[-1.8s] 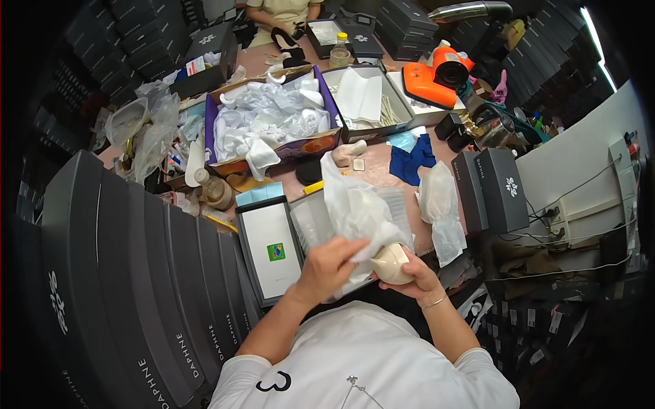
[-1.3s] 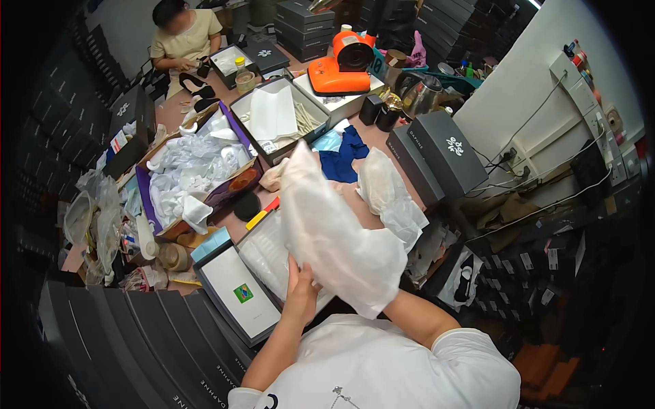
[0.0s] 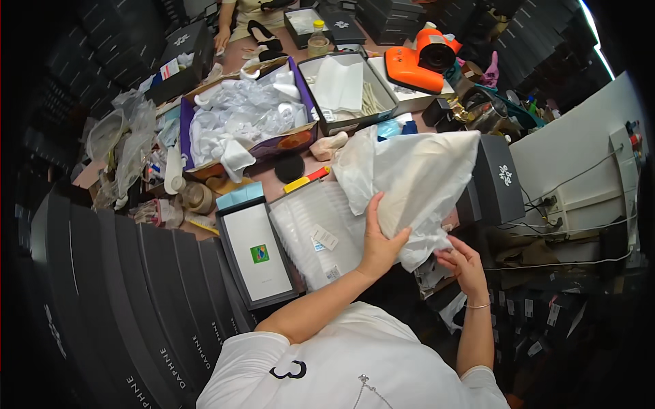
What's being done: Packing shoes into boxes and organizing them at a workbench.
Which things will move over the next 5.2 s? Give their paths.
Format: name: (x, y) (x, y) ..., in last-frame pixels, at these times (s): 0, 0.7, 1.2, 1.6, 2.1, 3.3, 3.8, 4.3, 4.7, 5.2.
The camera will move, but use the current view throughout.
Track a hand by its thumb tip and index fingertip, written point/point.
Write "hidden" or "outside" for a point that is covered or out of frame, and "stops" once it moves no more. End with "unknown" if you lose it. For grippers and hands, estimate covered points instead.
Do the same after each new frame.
beige high-heeled shoe: (414, 186) (317, 241) hidden hidden hidden hidden hidden hidden hidden hidden
white translucent shoe bag: (420, 189) (324, 240) (340, 243) hidden hidden hidden hidden hidden hidden hidden
shoe wrapped in white bag: (355, 169) (355, 169) (355, 169) (366, 169) (330, 210) (319, 232) hidden hidden hidden hidden
white foam wrapping sheet: (319, 231) (359, 224) (336, 230) (341, 235) (367, 239) (354, 227) (315, 239) hidden hidden hidden
gray shoebox base: (310, 243) (310, 243) (310, 243) (310, 243) (310, 243) (310, 243) (310, 243) (316, 252) (400, 213) (440, 198)
gray Daphne lid with small logo: (257, 253) (257, 253) (257, 253) (257, 253) (257, 253) (257, 253) (254, 240) (313, 244) (398, 210) (441, 197)
left hand: (408, 232)/(385, 196) (309, 284)/(313, 282) (319, 285)/(314, 272) (335, 253)/(325, 234) (313, 217)/(322, 206) (328, 241)/(322, 232) (281, 291)/(281, 288) (296, 267)/(294, 262) (380, 253)/(366, 230) (433, 229)/(423, 223)
right hand: (456, 258)/(444, 244) (329, 266)/(326, 245) (321, 276)/(312, 264) (401, 176)/(397, 157) (300, 300)/(278, 300) (385, 263)/(382, 261) (317, 260)/(314, 228) (326, 232)/(337, 222) (424, 211)/(422, 197) (507, 180)/(516, 184)

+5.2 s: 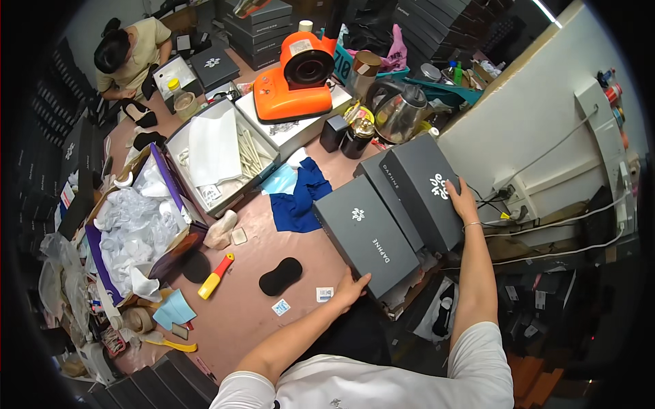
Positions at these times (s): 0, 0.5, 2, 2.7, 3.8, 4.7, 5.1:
gray shoebox base: hidden hidden (251, 361) (245, 347) stops
gray shoebox lid with large logo: hidden hidden (249, 336) (210, 368) stops
beige high-heeled shoe with crossed straps: hidden hidden hidden (237, 339) (246, 346) (251, 374) (258, 374)
left hand: (370, 274)/(359, 265) (368, 269)/(351, 259) (244, 381)/(246, 366) (241, 385)/(232, 377) (221, 335)/(243, 326) (245, 375)/(241, 360) (243, 374)/(247, 357)
right hand: (446, 182)/(460, 177) (435, 177)/(449, 170) (281, 360)/(269, 333) (270, 348)/(250, 329) (242, 348)/(235, 326) (249, 368)/(230, 361) (261, 375)/(246, 367)

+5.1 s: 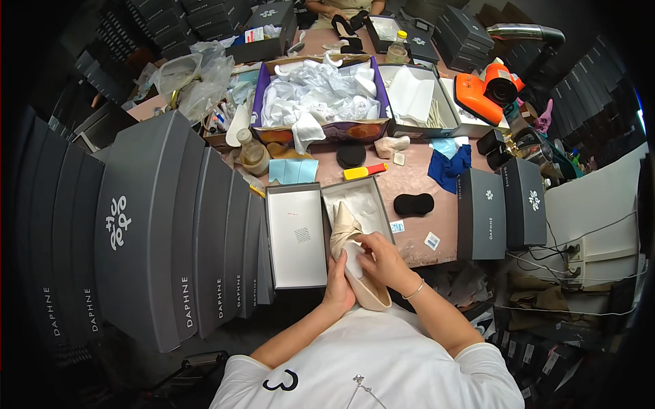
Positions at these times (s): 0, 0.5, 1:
beige high-heeled shoe with crossed straps: (355, 258) (359, 260) (342, 259)
left hand: (341, 250)/(349, 242) (339, 251)/(351, 242) (339, 266)/(335, 250)
right hand: (361, 258)/(358, 241) (358, 258)/(354, 247) (359, 242)/(355, 202)

